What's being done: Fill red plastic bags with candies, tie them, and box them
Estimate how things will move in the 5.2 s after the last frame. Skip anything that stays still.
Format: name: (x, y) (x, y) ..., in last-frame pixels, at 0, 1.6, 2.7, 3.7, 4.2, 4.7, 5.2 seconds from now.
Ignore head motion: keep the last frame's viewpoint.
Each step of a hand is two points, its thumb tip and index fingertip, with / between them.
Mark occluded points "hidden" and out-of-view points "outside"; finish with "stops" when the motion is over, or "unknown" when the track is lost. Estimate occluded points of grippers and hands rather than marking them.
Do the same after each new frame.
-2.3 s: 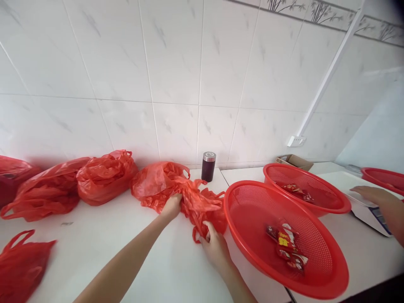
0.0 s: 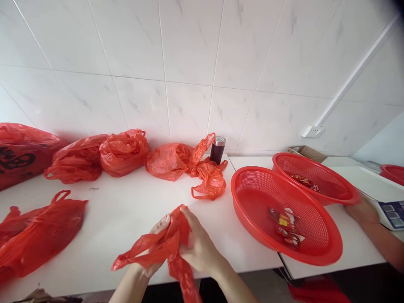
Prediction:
red plastic bag: (169, 247) (194, 230) hidden (198, 231) (184, 228) (192, 232) (197, 232)
handful of red and yellow wrapped candies: (283, 221) (283, 221) (267, 213) (223, 226) (204, 223) (201, 229) (201, 229)
left hand: (171, 221)/(173, 225) (153, 229)/(173, 216) unknown
right hand: (178, 243)/(183, 207) (226, 239)/(221, 210) (260, 211)/(262, 204) (214, 216)/(212, 213) (203, 234)/(201, 225) (205, 236)/(192, 218) (228, 206)/(222, 197)

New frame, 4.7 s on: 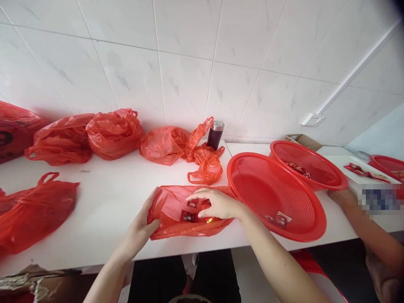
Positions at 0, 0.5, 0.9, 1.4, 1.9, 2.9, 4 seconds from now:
red plastic bag: (186, 214) (192, 213) (195, 211) (195, 213) (190, 214) (184, 216) (192, 166)
red and white wrapped candies: (279, 220) (279, 220) (279, 220) (263, 206) (217, 187) (179, 213) hidden
left hand: (160, 217)/(157, 188) (169, 232)/(169, 197) (176, 224)/(173, 195) (176, 223)/(172, 196) (169, 220)/(162, 194) (153, 217)/(151, 217) (147, 120)/(148, 123)
right hand: (199, 217)/(187, 201) (223, 189)/(217, 181) (274, 226)/(264, 199) (264, 206)/(255, 198) (214, 187)/(211, 183) (233, 207)/(232, 191) (236, 127)/(229, 117)

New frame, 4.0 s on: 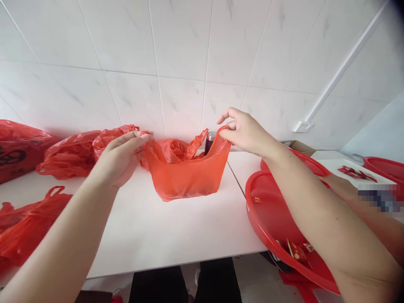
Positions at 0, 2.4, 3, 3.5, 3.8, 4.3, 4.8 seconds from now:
red plastic bag: (186, 173) (175, 201) (185, 204) (184, 207) (184, 207) (180, 211) (160, 202)
left hand: (148, 135)/(149, 138) (159, 193)/(166, 194) (168, 196)/(172, 194) (168, 198)/(173, 195) (163, 199)/(164, 207) (155, 198)/(154, 191) (162, 192)/(164, 192)
right hand: (223, 137)/(216, 129) (202, 166)/(193, 170) (203, 182)/(200, 184) (204, 187)/(203, 188) (213, 184)/(209, 187) (209, 183)/(205, 189) (207, 184)/(206, 189)

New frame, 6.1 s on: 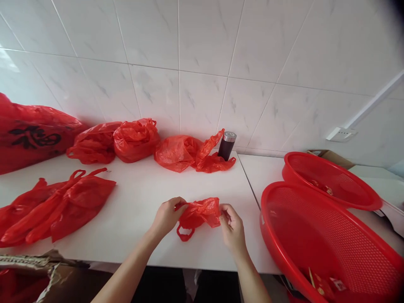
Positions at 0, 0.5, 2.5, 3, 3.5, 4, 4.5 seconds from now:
red plastic bag: (200, 215) (192, 215) hidden hidden (201, 251) (213, 226) (198, 228)
handful of red and gold wrapped candies: (322, 284) (322, 284) (322, 284) (239, 196) (250, 182) (241, 179) (202, 218)
red plastic colander basket: (331, 244) (331, 244) (289, 209) (281, 206) stops
left hand: (186, 205)/(187, 207) (182, 197)/(177, 211) unknown
right hand: (221, 213)/(217, 211) (218, 214)/(212, 216) (244, 186)/(245, 175) (240, 213)/(234, 188) (247, 183)/(248, 180) (240, 184)/(242, 180) (213, 212)/(206, 208)

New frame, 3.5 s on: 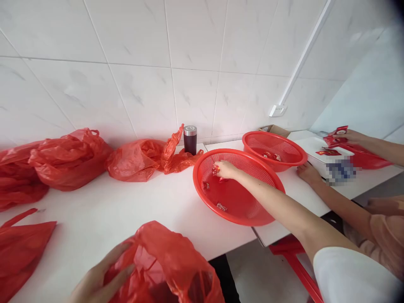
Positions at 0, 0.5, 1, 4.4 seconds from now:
red plastic bag: (165, 265) (180, 232) (169, 236) (150, 242)
handful of red and gold wrapped candies: (217, 171) (196, 175) (171, 225) (148, 253)
left hand: (137, 252)/(138, 232) (156, 219)/(153, 204) (138, 251)/(152, 223) (63, 241)/(83, 225)
right hand: (214, 172)/(215, 169) (200, 178)/(201, 174) (185, 213)/(177, 212) (200, 226)/(196, 226)

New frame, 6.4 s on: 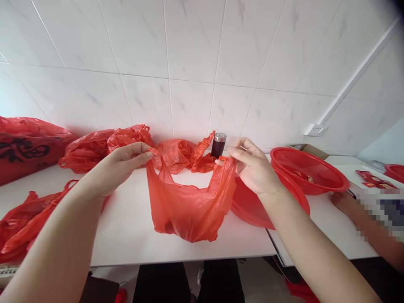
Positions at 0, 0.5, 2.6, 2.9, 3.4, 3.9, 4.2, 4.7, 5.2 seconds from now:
red plastic bag: (189, 206) (180, 195) (177, 207) (185, 204) (182, 205) (180, 198) (179, 199) (184, 200) hidden
left hand: (155, 155)/(157, 157) (184, 180)/(191, 164) (167, 182)/(170, 190) (174, 184)/(177, 185) (171, 189)/(171, 191) (154, 189)/(156, 190) (150, 189)/(154, 197) (175, 188)/(177, 185) unknown
right hand: (230, 149)/(239, 152) (173, 146)/(181, 148) (187, 183)/(192, 185) (199, 185)/(202, 188) (197, 187)/(201, 189) (205, 184)/(206, 187) (208, 182)/(207, 186) (211, 180)/(209, 183) (209, 183)/(210, 182)

